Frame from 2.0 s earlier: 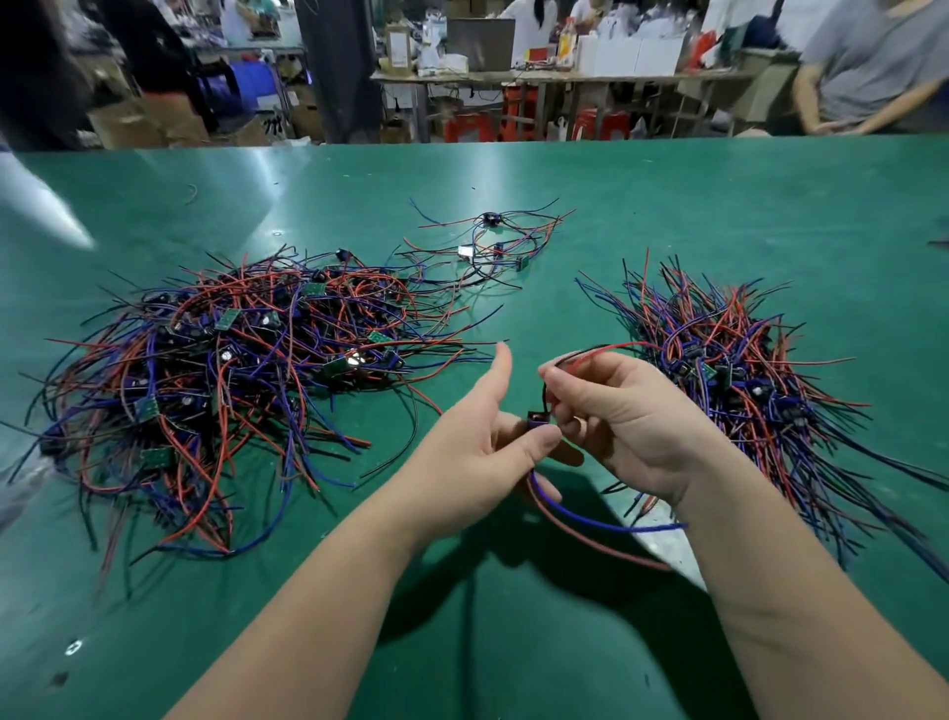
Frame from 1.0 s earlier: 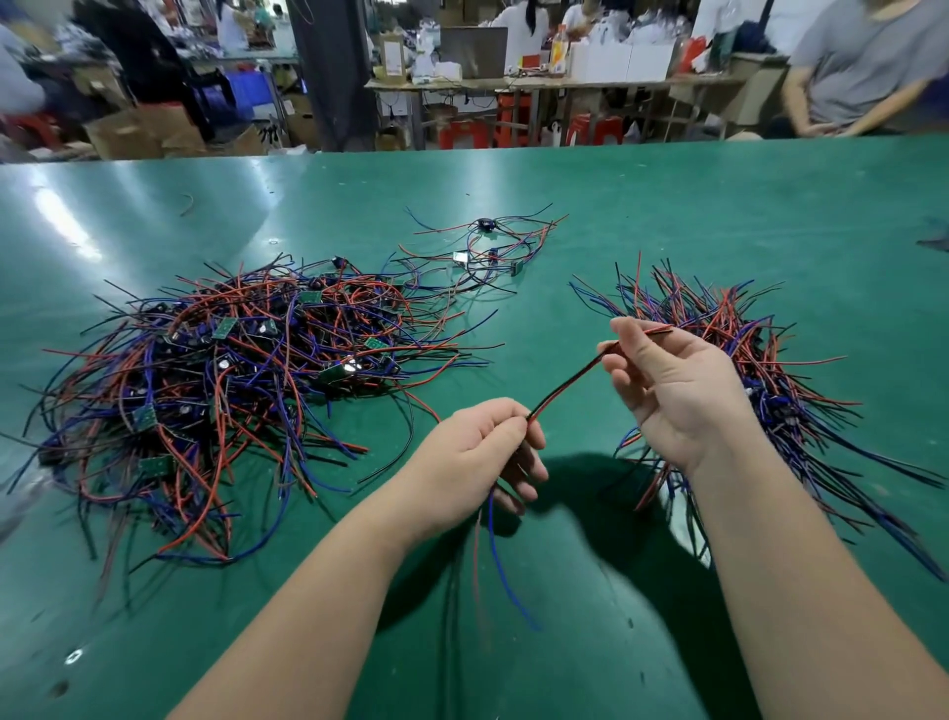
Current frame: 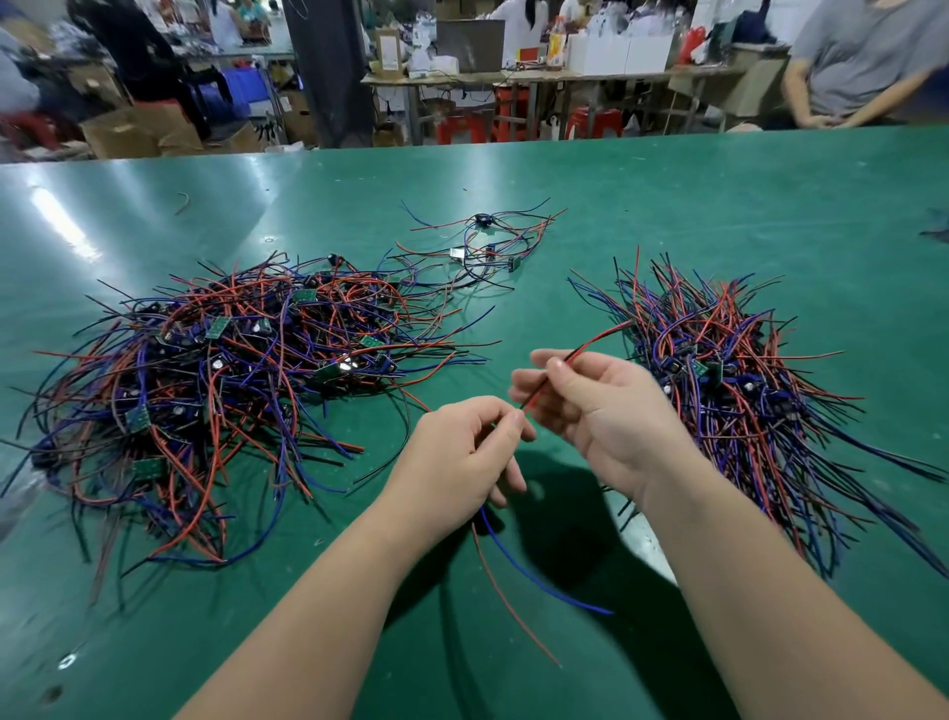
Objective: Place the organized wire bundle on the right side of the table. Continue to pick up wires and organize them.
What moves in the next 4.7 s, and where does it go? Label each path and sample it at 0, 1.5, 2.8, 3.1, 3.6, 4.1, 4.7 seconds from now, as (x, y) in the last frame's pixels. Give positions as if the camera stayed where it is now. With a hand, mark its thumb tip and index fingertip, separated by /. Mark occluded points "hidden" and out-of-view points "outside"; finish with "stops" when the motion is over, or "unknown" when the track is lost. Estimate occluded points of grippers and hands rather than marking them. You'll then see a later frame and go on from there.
small circuit board with red, blue and black wires: (504, 428) (460, 391) (519, 428) (530, 449) (528, 431) (516, 377) (732, 366)
left hand: (516, 416)/(528, 444) (449, 349)/(477, 356) (538, 436)/(537, 439) (548, 463)/(544, 464) (533, 410)/(532, 423) (477, 360)/(525, 375) (397, 401)/(381, 369)
right hand: (546, 362)/(533, 359) (544, 404)/(536, 372) (536, 375)/(541, 397) (614, 320)/(608, 336) (748, 279)/(727, 301) (508, 383)/(511, 368) (727, 351)/(749, 369)

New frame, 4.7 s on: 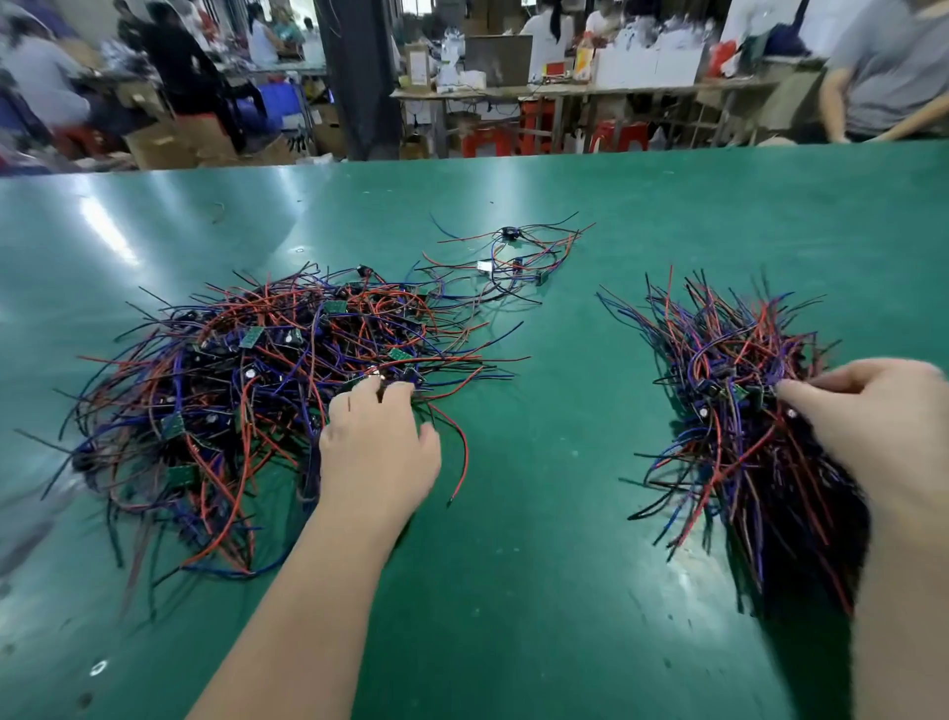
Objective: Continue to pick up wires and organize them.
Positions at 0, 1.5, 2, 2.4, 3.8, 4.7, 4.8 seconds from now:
small circuit board with red, blue and black wires: hidden (496, 390) (548, 413) (540, 414) (549, 430) (512, 448) (511, 445)
left hand: (423, 417)/(407, 383) (510, 370)/(518, 352) (537, 403)/(439, 299) (551, 419)/(541, 391) (553, 423)/(563, 448) (543, 448)/(538, 465) (542, 445)/(536, 462)
right hand: (770, 376)/(793, 396) (552, 395)/(597, 391) (544, 399)/(548, 398) (549, 389)/(557, 399) (565, 389)/(562, 386) (632, 370)/(656, 375) (631, 363)/(662, 374)

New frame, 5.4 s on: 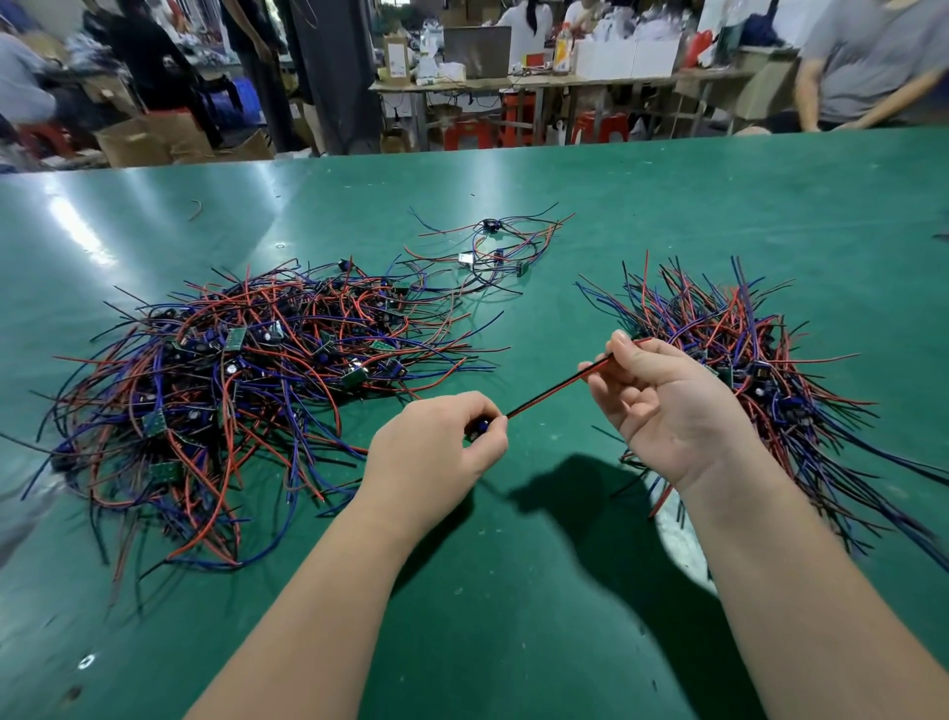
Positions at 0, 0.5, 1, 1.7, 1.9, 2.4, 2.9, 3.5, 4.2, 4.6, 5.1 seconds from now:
small circuit board with red, blue and black wires: (479, 426) (505, 434) (472, 417) (501, 373) (513, 383) (632, 366) (560, 411) (521, 399) (543, 443) (546, 450) (500, 410)
left hand: (502, 420)/(496, 431) (530, 436)/(542, 422) (508, 412)/(508, 400) (490, 371)/(481, 357) (516, 379)/(530, 391) (357, 334)/(386, 363) (550, 389)/(555, 416) (534, 403)/(525, 404) (556, 451)/(543, 451) (555, 461)/(546, 459) (513, 394)/(516, 408)
right hand: (605, 333)/(626, 348) (642, 317)/(652, 337) (640, 308)/(620, 334) (541, 370)/(533, 360) (541, 367)/(533, 355) (627, 315)/(604, 301) (543, 361)/(545, 346) (552, 367)/(557, 355) (637, 328)/(638, 325) (659, 313)/(657, 329) (615, 344)/(633, 322)

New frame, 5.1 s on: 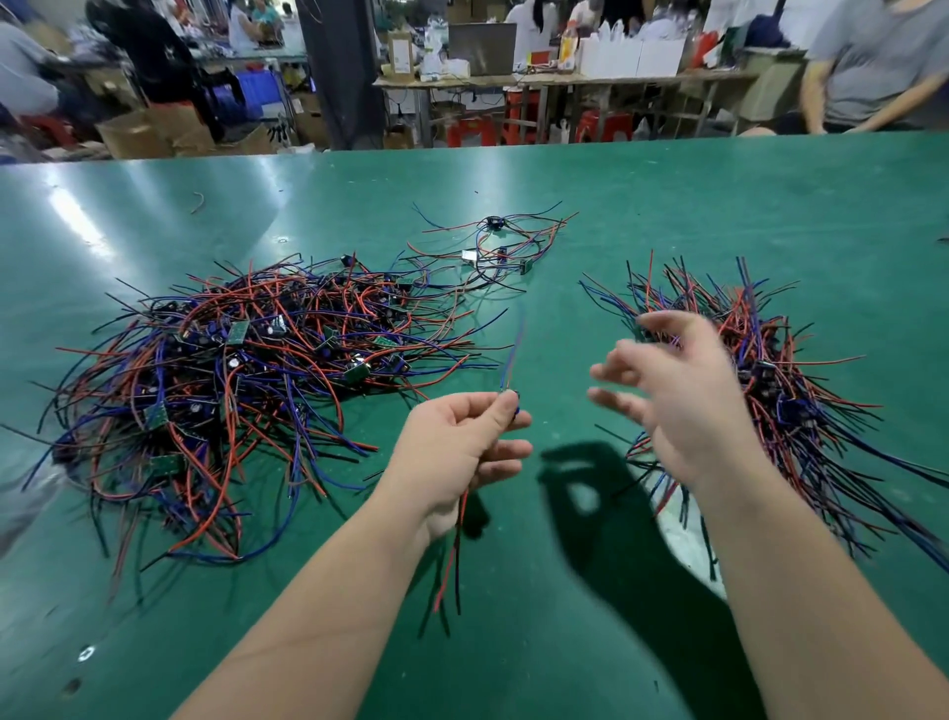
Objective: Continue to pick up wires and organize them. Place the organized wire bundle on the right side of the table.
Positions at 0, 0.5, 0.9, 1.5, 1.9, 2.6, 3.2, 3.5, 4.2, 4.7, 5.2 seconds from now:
small circuit board with red, blue and black wires: (504, 408) (695, 291) (749, 331) hidden hidden hidden hidden hidden hidden hidden hidden
small circuit board with red, blue and black wires: hidden hidden hidden hidden hidden (410, 342) (531, 400) (533, 425) (556, 469) (540, 483) (547, 432)
left hand: (518, 393)/(520, 406) (510, 368)/(552, 399) (444, 419)/(419, 379) (416, 404)/(378, 367) (417, 402)/(385, 383) (422, 339)/(404, 292) (524, 375)/(561, 387) (543, 415)/(544, 422) (572, 469)/(571, 478) (562, 482)/(555, 487) (542, 426)/(548, 428)
right hand: (620, 343)/(639, 322) (699, 288)/(708, 256) (743, 322)/(747, 305) (620, 350)/(605, 336) (581, 370)/(564, 363) (562, 381)/(545, 377) (551, 369)/(533, 359) (531, 384)/(544, 364) (602, 342)/(614, 336) (625, 320)/(625, 323) (635, 341)/(640, 311)

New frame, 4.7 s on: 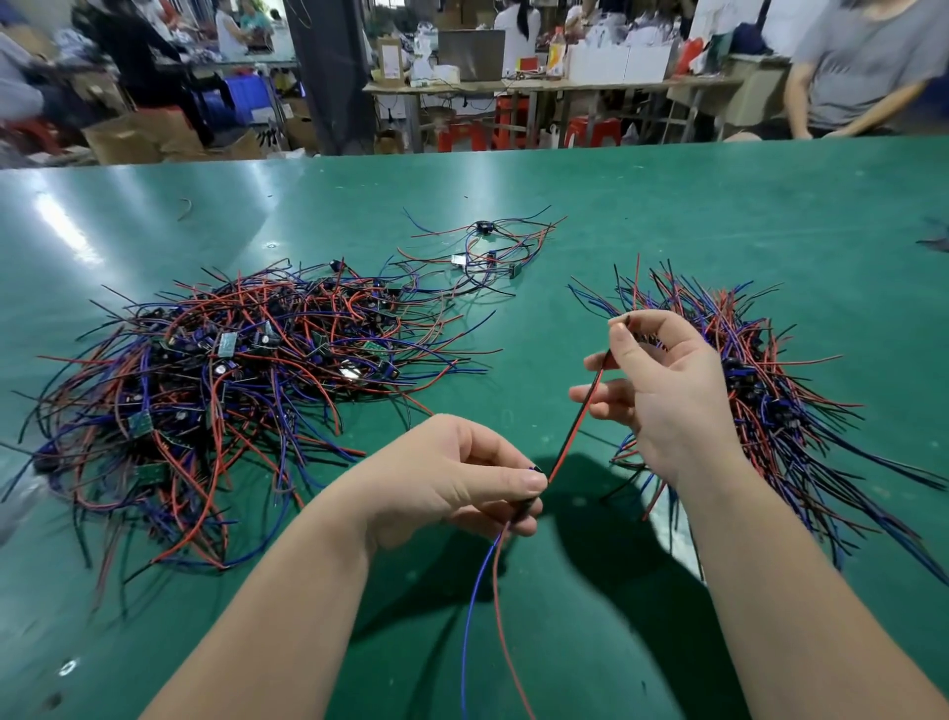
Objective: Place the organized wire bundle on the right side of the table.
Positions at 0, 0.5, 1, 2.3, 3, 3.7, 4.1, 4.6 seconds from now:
small circuit board with red, blue and black wires: (529, 487) (535, 436) (523, 379) (521, 453) (535, 453) (528, 448) (526, 445) (567, 373)
left hand: (550, 486)/(544, 491) (530, 430)/(536, 432) (530, 392)/(519, 390) (552, 458)/(531, 451) (549, 463)/(541, 455) (541, 458)/(533, 447) (540, 438)/(530, 442) (492, 415)/(509, 403)
right hand: (611, 324)/(612, 327) (622, 345)/(628, 314) (544, 371)/(540, 362) (573, 349)/(570, 353) (608, 331)/(604, 325) (643, 308)/(643, 335) (622, 341)/(618, 337) (555, 383)/(552, 357)

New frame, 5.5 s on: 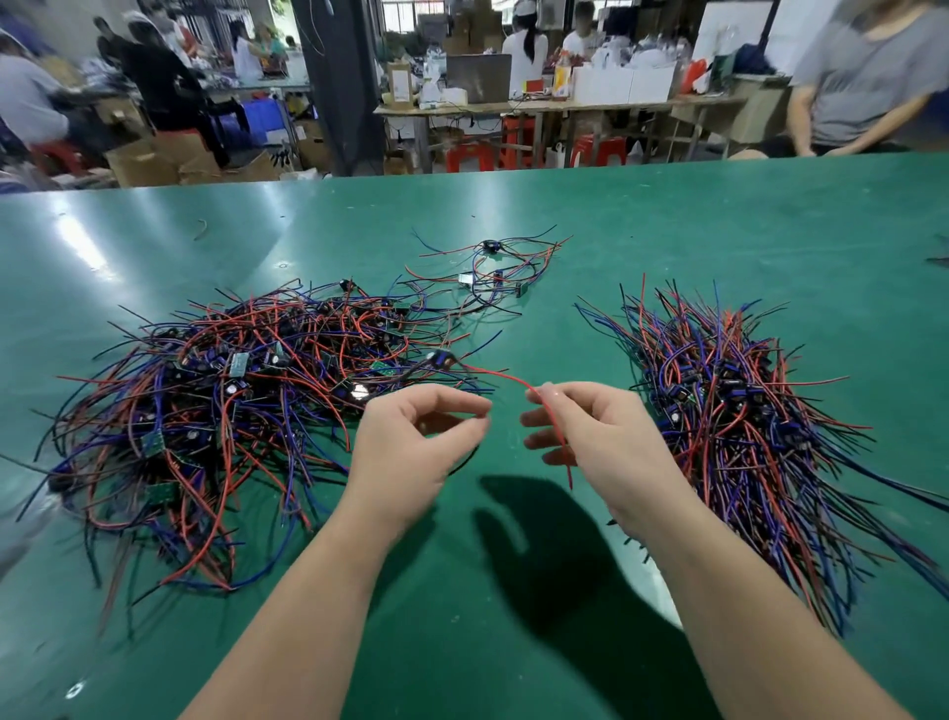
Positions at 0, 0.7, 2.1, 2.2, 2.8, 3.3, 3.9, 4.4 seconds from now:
small circuit board with red, blue and black wires: (442, 359) (502, 417) (540, 476) (530, 474) (516, 425) (539, 385) (534, 454) (518, 476)
left hand: (491, 421)/(492, 415) (501, 408)/(519, 412) (555, 485)/(547, 481) (547, 484)/(535, 478) (515, 417)/(520, 423) (546, 440)/(537, 420) (531, 439)/(541, 450) (525, 465)/(525, 470)
right hand: (536, 391)/(525, 400) (497, 446)/(504, 437) (636, 347)/(646, 350) (636, 345)/(648, 347) (653, 331)/(607, 346) (559, 373)/(552, 373) (528, 424)/(541, 432) (629, 340)/(652, 361)

